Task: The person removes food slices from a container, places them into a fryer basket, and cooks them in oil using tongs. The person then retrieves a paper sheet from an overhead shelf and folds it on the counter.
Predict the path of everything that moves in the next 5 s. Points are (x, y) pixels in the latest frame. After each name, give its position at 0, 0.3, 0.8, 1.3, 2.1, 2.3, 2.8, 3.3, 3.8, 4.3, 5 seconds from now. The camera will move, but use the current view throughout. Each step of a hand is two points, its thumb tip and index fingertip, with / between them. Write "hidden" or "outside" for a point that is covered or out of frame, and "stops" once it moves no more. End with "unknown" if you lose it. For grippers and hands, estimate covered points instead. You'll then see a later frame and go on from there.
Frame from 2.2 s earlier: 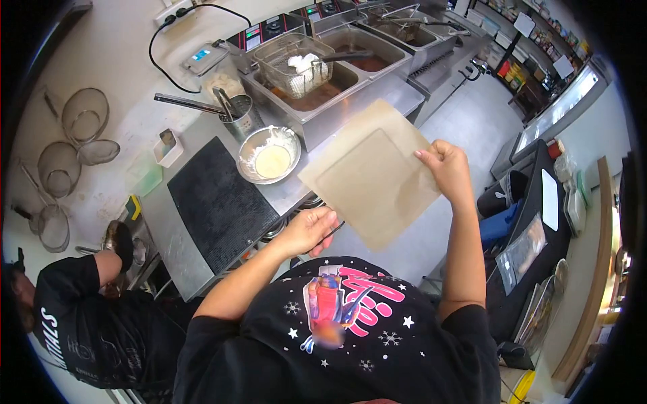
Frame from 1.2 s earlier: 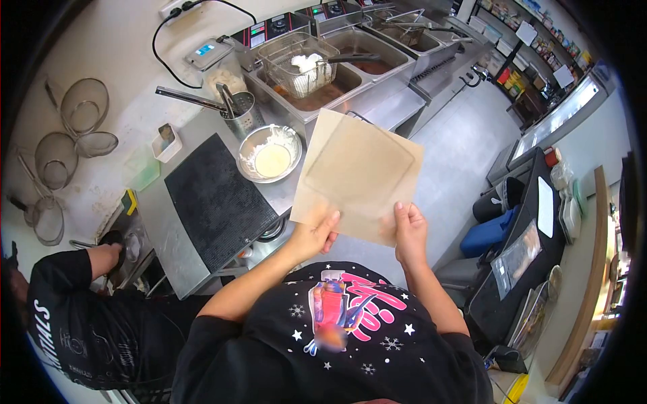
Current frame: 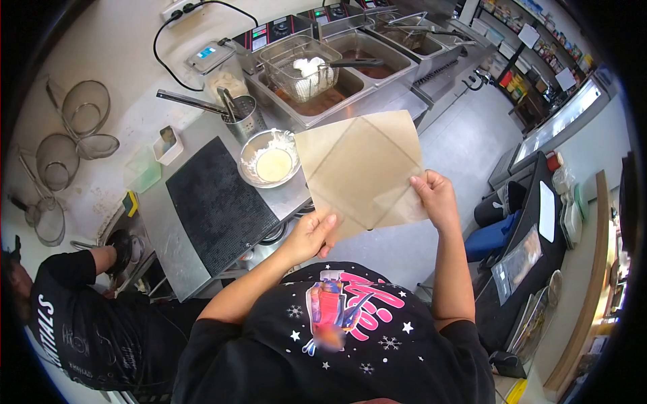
brown paper sheet: (361, 175) (362, 178) (365, 188) (370, 189) (370, 187) (376, 187) (389, 184) (398, 185) (411, 186) (470, 213) (528, 219)
small black wire basket with handle: (362, 174) (362, 178) (363, 181) (367, 184) (375, 195) (386, 193) (404, 185) (423, 187) hidden hidden (556, 197)
left hand: (334, 215)/(340, 228) (332, 215)/(338, 231) (331, 214)/(339, 230) (331, 217)/(336, 231) (336, 222)/(335, 238) (341, 219)/(339, 236) (352, 215)/(353, 230) (363, 213)/(361, 230) (369, 205)/(372, 229) (446, 211)/(437, 229) (519, 202)/(509, 209)
right hand: (410, 177)/(419, 192) (411, 179)/(420, 194) (389, 200)/(395, 182) (413, 179)/(413, 185) (414, 172)/(418, 181) (419, 173)/(424, 182) (430, 176)/(435, 186) (390, 205)/(388, 184) (386, 226)/(394, 188) (439, 248)/(458, 210) (510, 219)/(520, 208)

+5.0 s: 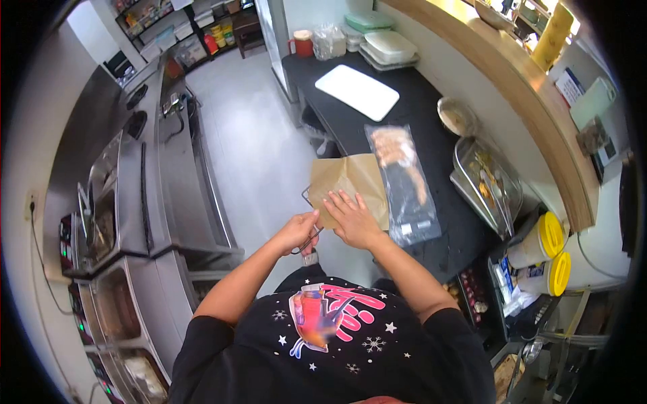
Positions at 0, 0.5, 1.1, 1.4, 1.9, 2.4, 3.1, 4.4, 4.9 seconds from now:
brown paper sheet: (350, 190) (346, 120) (352, 107) (349, 107) (351, 109) (351, 111) (351, 108) (355, 112) (353, 114)
small black wire basket with handle: (330, 202) (323, 80) (324, 58) (325, 49) stops
left hand: (316, 211)/(320, 228) (321, 119)/(318, 136) (336, 99)/(334, 96) (345, 95)/(344, 94) (344, 95)/(344, 93) (342, 93)/(343, 88) (341, 89)/(343, 87) (341, 114)/(354, 108) (333, 118)/(353, 108)
right hand: (335, 228)/(327, 201) (333, 132)/(333, 122) (328, 117)/(333, 105) (332, 111)/(342, 107) (340, 113)/(350, 103) (339, 118)/(349, 111) (340, 119)/(350, 112) (351, 122)/(363, 118) (369, 117)/(385, 118)

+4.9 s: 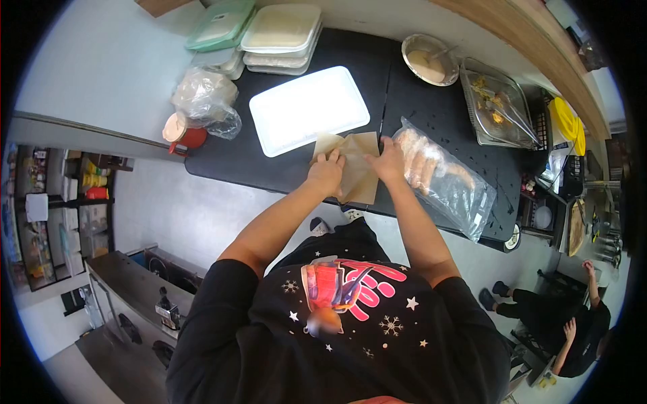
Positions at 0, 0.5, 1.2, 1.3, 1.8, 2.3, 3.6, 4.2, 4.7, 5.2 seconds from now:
brown paper sheet: (350, 167) (351, 167) (349, 164) (347, 166) (343, 169) (346, 164) (340, 162) (343, 158) (344, 154) (351, 148)
left hand: (336, 194)/(340, 158) (332, 163)/(336, 145) (312, 141)/(309, 123) (305, 149)/(302, 132) (308, 163)/(296, 146) (339, 185)/(333, 161) (307, 146)/(299, 142) (319, 157)/(311, 149) (332, 174)/(327, 151) (340, 165)/(338, 157)
right hand: (370, 156)/(384, 139) (385, 164)/(393, 158) (389, 169)/(391, 162) (391, 163)/(391, 155) (370, 163)/(369, 151) (351, 173)/(347, 154) (343, 181)/(341, 153) (346, 174)/(347, 147) (349, 168)/(354, 144) (352, 161)/(350, 151)

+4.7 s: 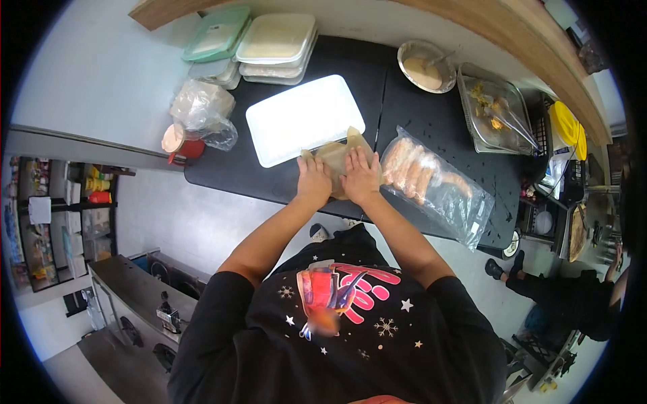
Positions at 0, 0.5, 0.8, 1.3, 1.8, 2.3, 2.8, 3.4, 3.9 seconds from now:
small black wire basket with handle: (303, 207) (303, 207) (303, 207) (303, 207) (303, 207) (303, 207) hidden hidden (326, 174)
left hand: (326, 184)/(321, 162) (335, 175)/(333, 167) (318, 160)/(316, 152) (321, 140)/(317, 140) (307, 147)/(307, 139) (331, 174)/(328, 158) (334, 184)/(323, 150) (315, 183)/(311, 158) (319, 165)/(303, 185)
right hand: (343, 178)/(348, 155) (346, 172)/(345, 162) (343, 169)/(343, 156) (344, 169)/(342, 154) (337, 177)/(339, 158) (351, 168)/(351, 147) (348, 165)/(344, 142) (345, 179)/(340, 165) (336, 192)/(324, 177)

